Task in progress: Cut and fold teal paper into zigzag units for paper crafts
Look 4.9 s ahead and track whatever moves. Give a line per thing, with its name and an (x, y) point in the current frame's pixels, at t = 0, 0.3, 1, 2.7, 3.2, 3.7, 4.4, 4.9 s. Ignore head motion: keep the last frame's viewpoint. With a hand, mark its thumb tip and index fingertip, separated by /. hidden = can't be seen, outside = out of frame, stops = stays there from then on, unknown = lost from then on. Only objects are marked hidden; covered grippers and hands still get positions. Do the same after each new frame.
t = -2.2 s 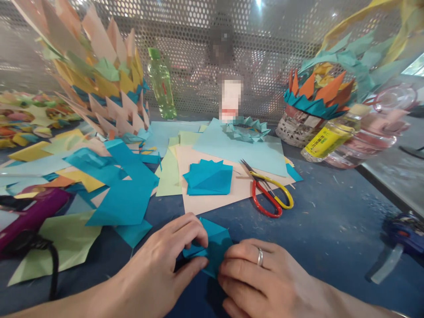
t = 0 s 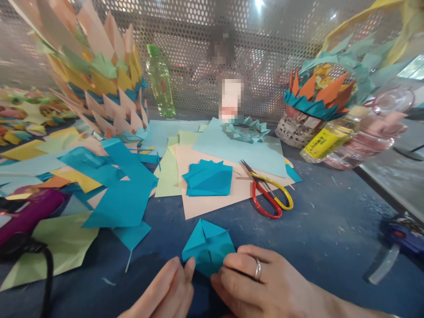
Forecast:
folded teal paper piece: (208, 248) (211, 251) (213, 253) (211, 245) (212, 246) (213, 248) (217, 252) (220, 251)
right hand: (218, 309)/(224, 294) (246, 266)/(224, 258) (236, 274)/(228, 275) (222, 254)/(226, 246) (230, 247)/(228, 236) (241, 242)/(231, 235) (241, 243)/(234, 241) (236, 263)/(229, 270)

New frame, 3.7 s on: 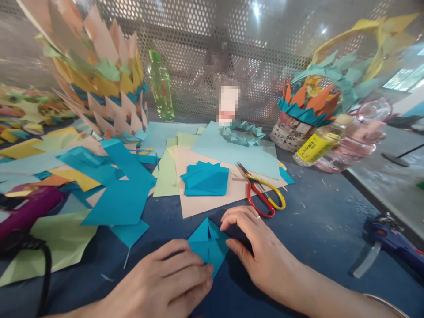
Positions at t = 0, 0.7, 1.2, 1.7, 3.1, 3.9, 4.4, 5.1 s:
folded teal paper piece: (209, 245) (213, 248) (215, 247) (213, 250) (213, 248) (213, 248) (214, 250) (217, 250)
left hand: (213, 306)/(218, 289) (189, 231)/(206, 241) (194, 268)/(211, 263) (201, 300)/(210, 271) (192, 291)/(202, 276) unknown
right hand: (235, 240)/(226, 233) (236, 240)/(228, 238) (231, 258)/(224, 266) (220, 273)/(222, 270) (227, 250)/(231, 268) (231, 251)/(230, 261) (236, 255)/(223, 249) (232, 243)/(223, 238)

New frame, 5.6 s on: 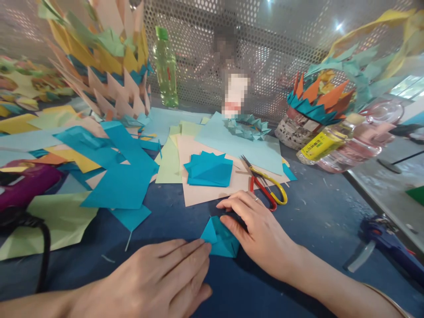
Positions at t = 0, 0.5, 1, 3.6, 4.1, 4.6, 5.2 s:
folded teal paper piece: (220, 238) (221, 242) (225, 253) (227, 254) (230, 253) (237, 251) (240, 250)
right hand: (224, 217)/(219, 212) (215, 237)/(212, 215) (224, 236)/(218, 241) (245, 249)/(238, 253) (253, 236)/(246, 242) (259, 232)/(246, 237) (256, 236)/(246, 245)

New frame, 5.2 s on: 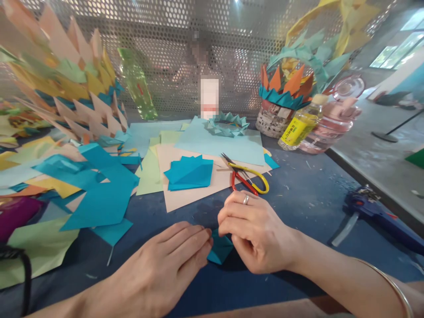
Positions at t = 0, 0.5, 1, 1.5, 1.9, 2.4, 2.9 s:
folded teal paper piece: (219, 246) (202, 239) stops
left hand: (196, 259)/(216, 250) (173, 252)/(201, 240) (184, 267)/(201, 251) (192, 243)/(195, 249) (194, 239)/(192, 247) (192, 238)/(196, 237) (181, 248)/(201, 242)
right hand: (233, 230)/(224, 241) (210, 263)/(215, 243) (211, 249)/(218, 253) (210, 246)/(216, 250) (211, 245)/(217, 249) (217, 242)/(205, 230) (222, 240)/(204, 229)

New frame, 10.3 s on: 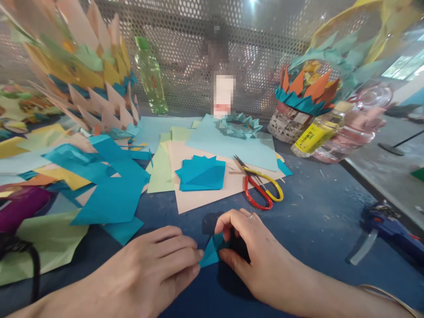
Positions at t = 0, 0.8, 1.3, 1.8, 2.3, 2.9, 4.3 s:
folded teal paper piece: (213, 250) (214, 250) (213, 243) (227, 246) (214, 220) (221, 216) (249, 167)
left hand: (193, 281)/(213, 274) (186, 278)/(212, 281) (205, 231)/(209, 238) (231, 234)/(229, 253) (219, 230)/(209, 217) (212, 213)/(212, 204) (189, 199)/(198, 185)
right hand: (231, 251)/(221, 239) (221, 236)/(225, 231) (226, 237)/(235, 241) (246, 226)/(240, 242) (233, 217)/(231, 224) (230, 216)/(235, 226) (254, 170)/(254, 176)

